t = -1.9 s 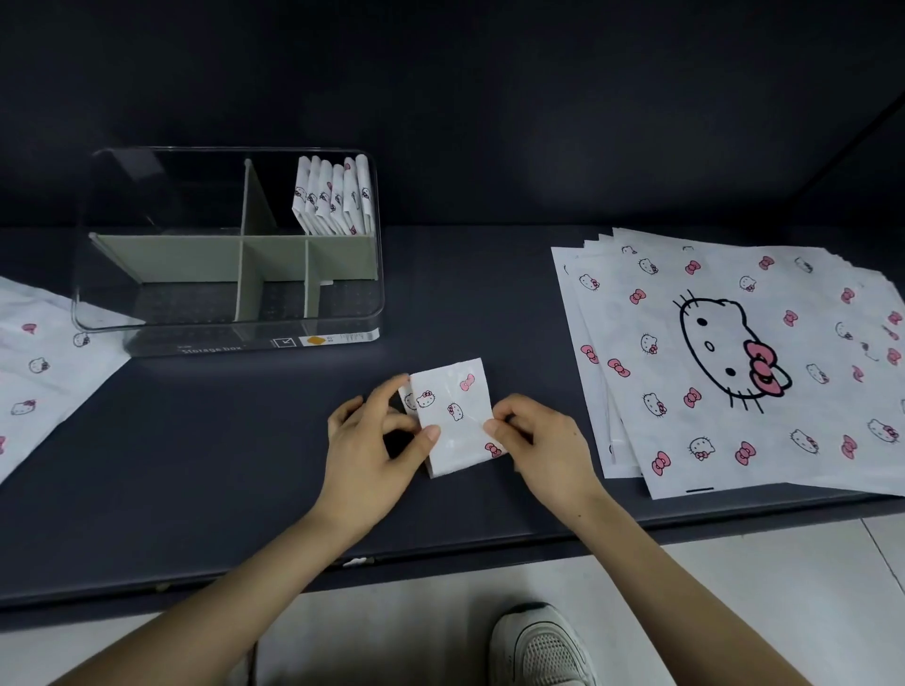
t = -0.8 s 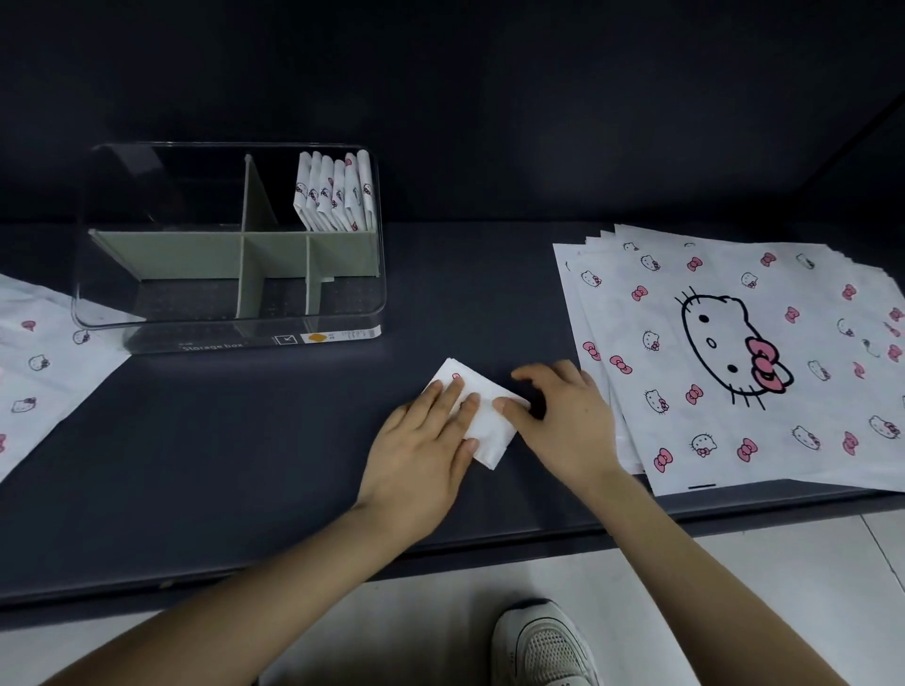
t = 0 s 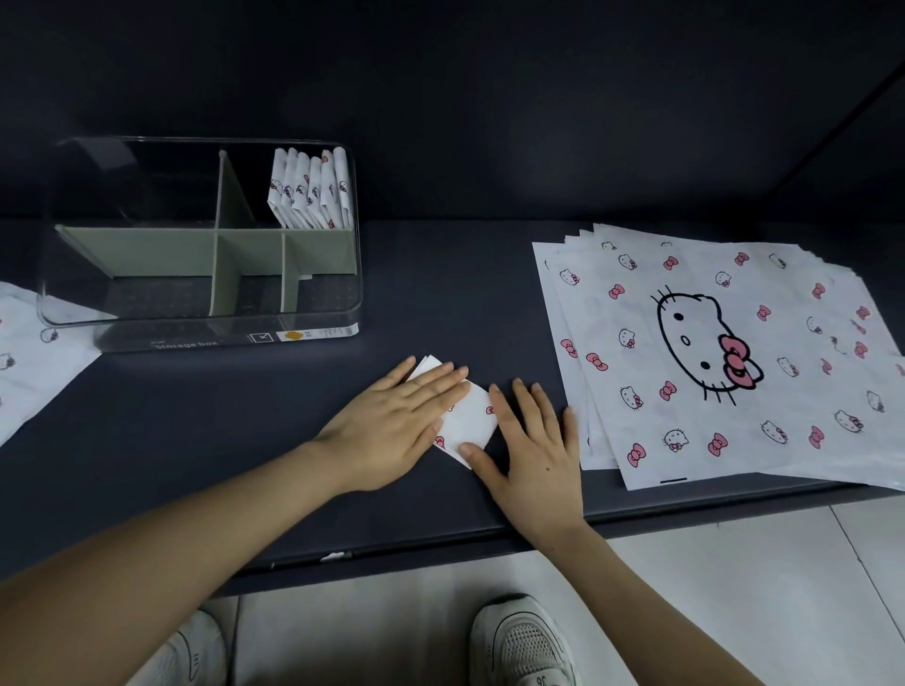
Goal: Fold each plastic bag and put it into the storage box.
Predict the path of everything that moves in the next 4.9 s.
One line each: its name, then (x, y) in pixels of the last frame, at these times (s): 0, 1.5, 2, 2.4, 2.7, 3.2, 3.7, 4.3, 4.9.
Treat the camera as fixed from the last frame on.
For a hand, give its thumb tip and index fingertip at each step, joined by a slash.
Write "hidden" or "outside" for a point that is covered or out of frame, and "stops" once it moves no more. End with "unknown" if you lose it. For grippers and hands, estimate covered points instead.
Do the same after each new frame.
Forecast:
white Hello Kitty plastic bag: (455, 413) (422, 263) (328, 150) (323, 166) (324, 178) (340, 184) stops
white Hello Kitty plastic bag: (31, 354) (31, 354) (31, 354) (31, 354) (31, 354) (31, 354) outside (242, 348) (517, 386)
left hand: (438, 414)/(461, 376) (324, 216)/(328, 213) (297, 221)/(315, 207) (292, 231)/(310, 204) (292, 233)/(306, 201) outside outside (254, 399)/(272, 358) (483, 445)/(488, 407)
right hand: (466, 428)/(491, 398) (455, 263)/(441, 247) (366, 132)/(361, 144) (325, 157)/(330, 173) (323, 188)/(341, 193) (345, 389)/(369, 374) (345, 388)/(371, 369) (424, 318)/(437, 259) (643, 424)/(652, 367)

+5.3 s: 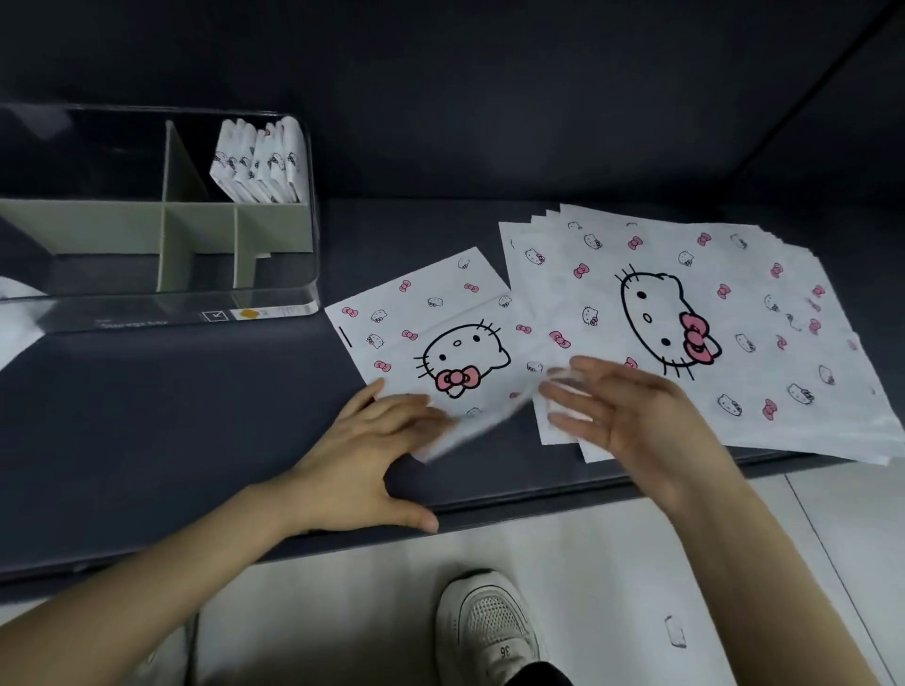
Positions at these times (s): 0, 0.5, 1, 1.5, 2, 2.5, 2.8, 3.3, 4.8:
white Hello Kitty plastic bag: (452, 354) (429, 349) (428, 352) (423, 354) (427, 352) (435, 348) (433, 347) (432, 349) (427, 378)
left hand: (442, 516)/(455, 417) (361, 374)/(360, 343) (347, 376)/(342, 316) (394, 395)/(400, 368) (393, 389)/(395, 356) (390, 376)/(399, 351) (388, 389)/(399, 349) (386, 393)/(400, 349) (338, 339)/(312, 323)
right hand: (580, 379)/(562, 368) (532, 354)/(557, 344) (502, 373)/(523, 363) (507, 379)/(519, 375) (524, 382)/(537, 395) (523, 380)/(529, 393) (522, 378)/(527, 389) (508, 400)/(525, 359) (510, 376)/(540, 393)

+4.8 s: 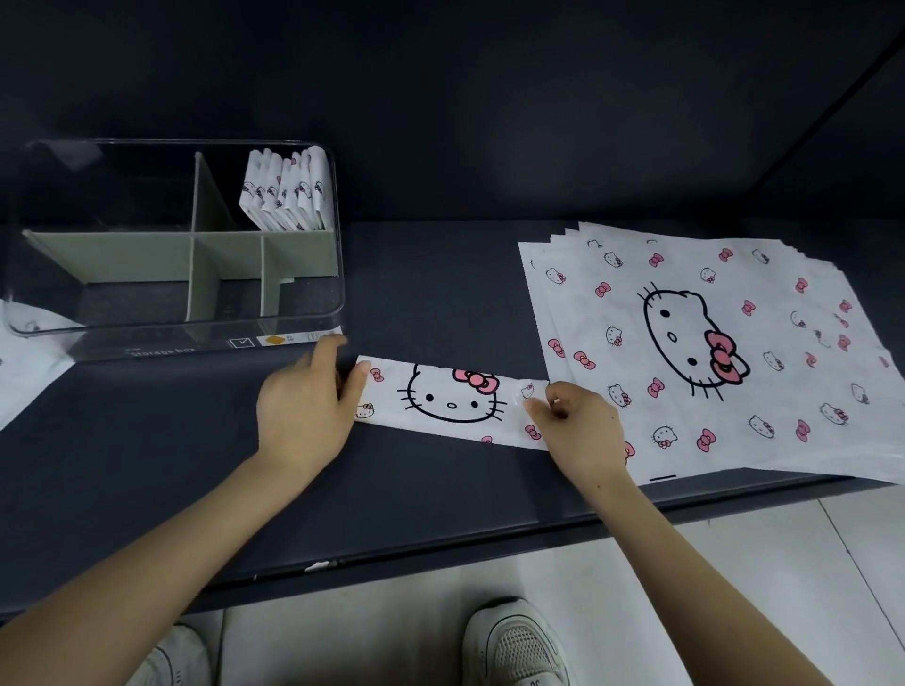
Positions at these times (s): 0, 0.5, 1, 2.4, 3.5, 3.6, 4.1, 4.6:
white Hello Kitty plastic bag: (452, 402) (456, 403) (457, 402) (452, 385) stops
left hand: (363, 364)/(336, 347) (441, 400)/(436, 373) (456, 420)/(447, 368) (450, 410)/(433, 437) (429, 379)/(424, 390) (430, 378)/(422, 377) (415, 396)/(425, 362) (444, 402)/(428, 354)
right hand: (535, 398)/(568, 417) (538, 396)/(561, 415) (485, 405)/(489, 390) (514, 390)/(502, 406) (482, 377)/(478, 385) (480, 380)/(480, 392) (464, 368)/(473, 388) (475, 395)/(505, 386)

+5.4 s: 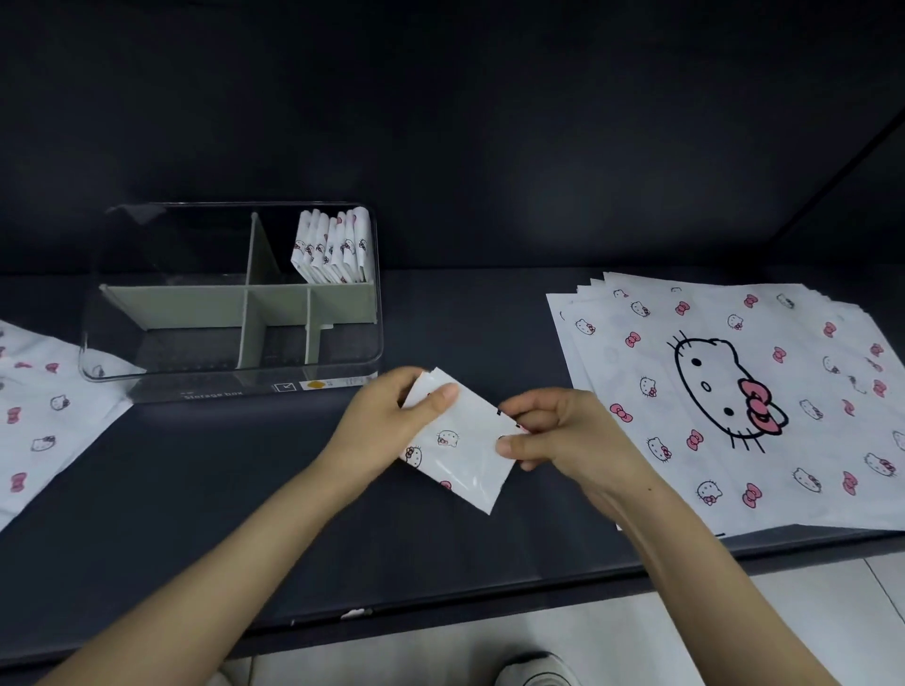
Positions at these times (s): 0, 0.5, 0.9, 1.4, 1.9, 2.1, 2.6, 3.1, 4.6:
white Hello Kitty plastic bag: (461, 441) (444, 392) (465, 311) (371, 225) (352, 228) (350, 240) (362, 245) stops
white Hello Kitty plastic bag: (42, 413) (42, 413) (42, 413) (42, 413) (42, 413) (42, 413) (42, 413) outside (550, 433)
left hand: (452, 387)/(448, 388) (411, 346)/(405, 366) (356, 272)/(361, 253) (324, 272)/(337, 260) (323, 275)/(334, 245) (331, 284)/(332, 244) (189, 336)/(190, 307) (43, 437)/(5, 419) (563, 588)/(583, 485)
right hand: (494, 449)/(494, 421) (470, 389)/(454, 384) (489, 317)/(476, 299) (389, 216)/(387, 189) (362, 216)/(369, 241) (358, 240)/(366, 261) (376, 323)/(386, 318) (388, 420)/(414, 397) (637, 482)/(633, 458)

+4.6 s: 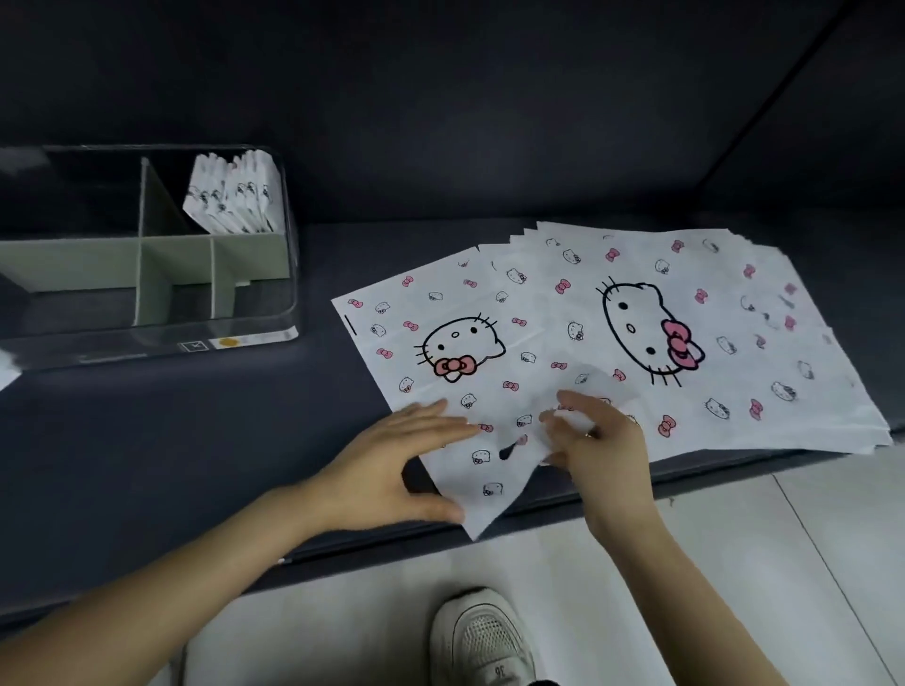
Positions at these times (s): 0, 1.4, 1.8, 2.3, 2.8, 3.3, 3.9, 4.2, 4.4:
white Hello Kitty plastic bag: (467, 375) (406, 374) (404, 377) (405, 376) (406, 375) (407, 374) (405, 375) (404, 377) (401, 399)
left hand: (469, 517)/(491, 419) (334, 379)/(311, 353) (385, 402)/(389, 380) (399, 414)/(392, 376) (406, 416)/(394, 366) (403, 419)/(391, 362) (398, 424)/(387, 386) (391, 428)/(383, 396) (354, 443)/(365, 410)
right hand: (554, 418)/(552, 396) (499, 387)/(501, 399) (493, 380)/(497, 393) (498, 376)/(502, 391) (433, 413)/(464, 368) (482, 431)/(484, 426) (480, 410)/(482, 421) (487, 409)/(479, 413) (490, 421)/(488, 436)

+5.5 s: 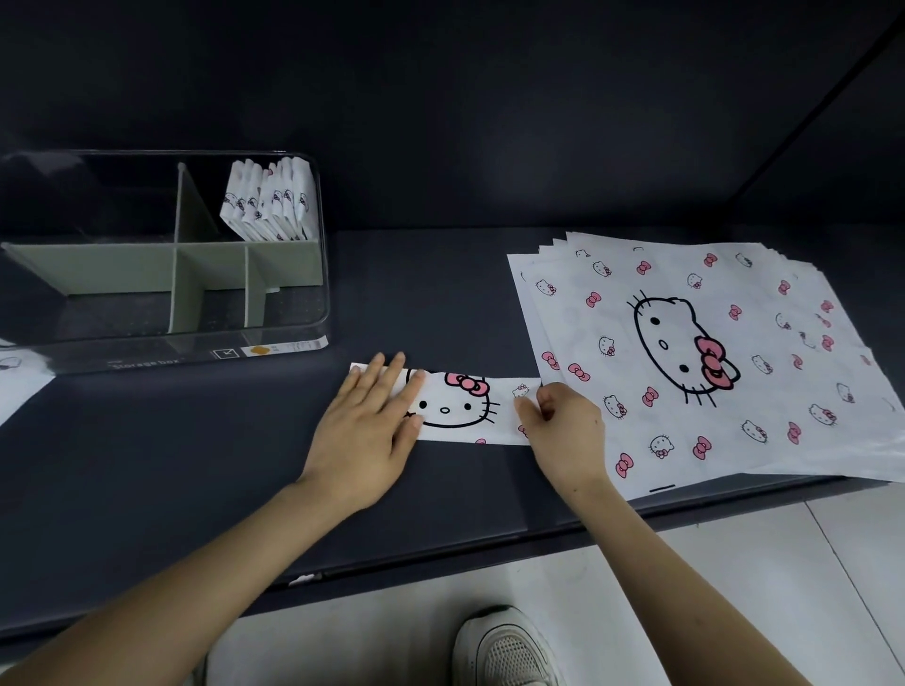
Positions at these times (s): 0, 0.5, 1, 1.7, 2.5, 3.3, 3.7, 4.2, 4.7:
white Hello Kitty plastic bag: (447, 406) (443, 405) (449, 407) (450, 419) (430, 388) (420, 411) (419, 419) (430, 416) (418, 423)
left hand: (415, 411)/(413, 378) (430, 422)/(421, 369) (426, 424)/(424, 372) (460, 443)/(471, 416) (421, 408)/(445, 412) (402, 431)/(386, 390) (405, 460)/(415, 393) (424, 458)/(418, 404) (406, 405)/(383, 353)
right hand: (527, 395)/(550, 421) (446, 414)/(444, 381) (518, 421)/(527, 408) (498, 431)/(512, 431) (463, 410)/(464, 393) (450, 425)/(453, 437) (447, 425)/(448, 437) (462, 429)/(473, 425) (454, 429)/(461, 426)

